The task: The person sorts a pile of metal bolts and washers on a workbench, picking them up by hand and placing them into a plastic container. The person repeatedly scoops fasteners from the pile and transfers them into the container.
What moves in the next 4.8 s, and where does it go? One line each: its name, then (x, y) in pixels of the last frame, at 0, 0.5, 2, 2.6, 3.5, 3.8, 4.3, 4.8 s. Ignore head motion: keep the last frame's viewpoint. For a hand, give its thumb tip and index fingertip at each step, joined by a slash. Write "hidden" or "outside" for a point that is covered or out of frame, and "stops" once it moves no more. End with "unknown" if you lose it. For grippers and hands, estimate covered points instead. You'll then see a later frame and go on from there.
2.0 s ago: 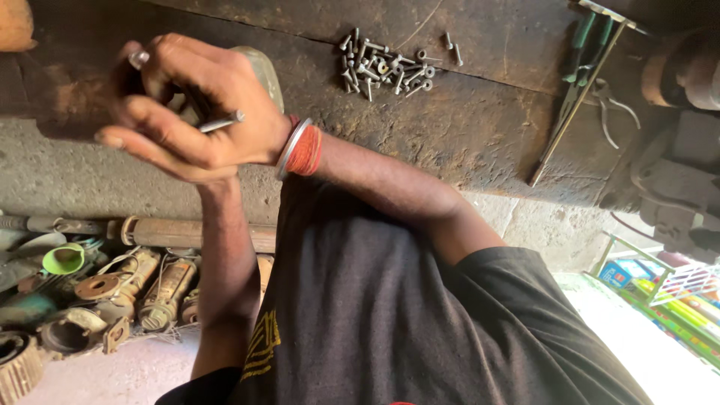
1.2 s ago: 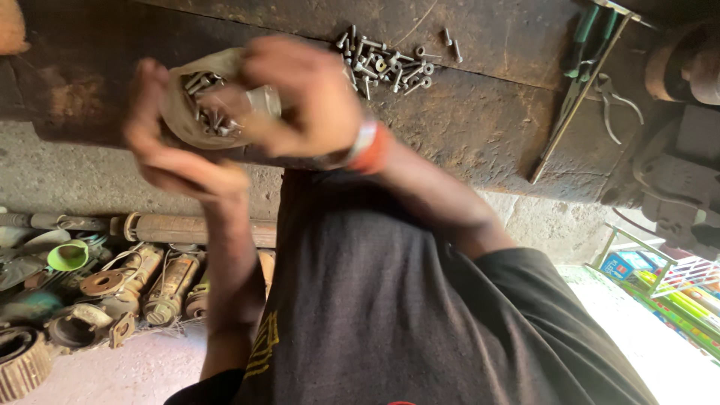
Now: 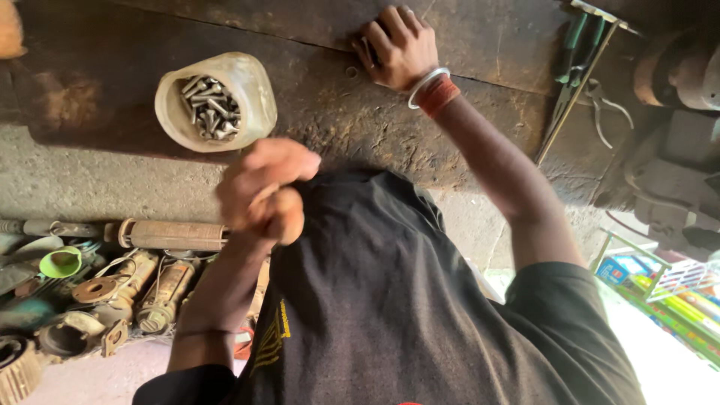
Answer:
pile of bolts and washers: (377, 51) (398, 39) (423, 56) (431, 60) (433, 71) (433, 71) (451, 79) (464, 68)
left hand: (284, 177)/(286, 161) (189, 122)/(171, 48) (158, 109)/(186, 60) (168, 104)/(193, 65) (287, 179)/(262, 38) (189, 147)/(212, 24) (208, 86)/(235, 41) (369, 113)/(365, 93)
right hand: (362, 37)/(373, 33) outside/(407, 13) (392, 81)/(411, 36) (406, 45)/(424, 48) (292, 101)/(301, 98) (254, 120)/(260, 92) (444, 78)/(454, 75) (453, 64)/(466, 78)

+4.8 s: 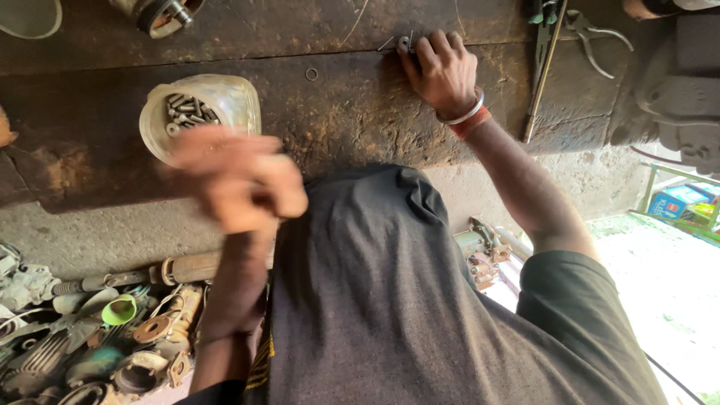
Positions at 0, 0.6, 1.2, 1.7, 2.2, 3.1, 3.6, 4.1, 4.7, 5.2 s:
translucent plastic container: (202, 113) (202, 113) (202, 113) (202, 113) (202, 113) (202, 113) (202, 113) (216, 138) (252, 114) (223, 131)
round plastic lid: (29, 16) (29, 16) (29, 16) (29, 16) (29, 16) hidden hidden hidden (243, 135) (172, 216)
pile of bolts and washers: (414, 47) (480, 86) (470, 92) (464, 98) (454, 94) (432, 88) hidden hidden hidden hidden
few metal washers: hidden (424, 75) (424, 73) (424, 73) (428, 74) (224, 199) hidden hidden hidden hidden
left hand: (286, 135)/(278, 116) (412, 51)/(405, 41) (425, 71)/(420, 55) (422, 86)/(418, 70) (436, 78)/(433, 67) (274, 166)/(259, 158) (104, 165)/(95, 163) (79, 56)/(51, 50) (145, 133)/(166, 128) (82, 222)/(121, 176)
right hand: (405, 46)/(423, 55) (499, 51)/(479, 69) (448, 79)/(452, 80) (443, 85)/(447, 74) (494, 118)/(493, 117) (452, 61)/(435, 73) (160, 163)/(152, 154) (236, 185)/(242, 87) (255, 159)/(255, 74) (246, 171)/(243, 76)

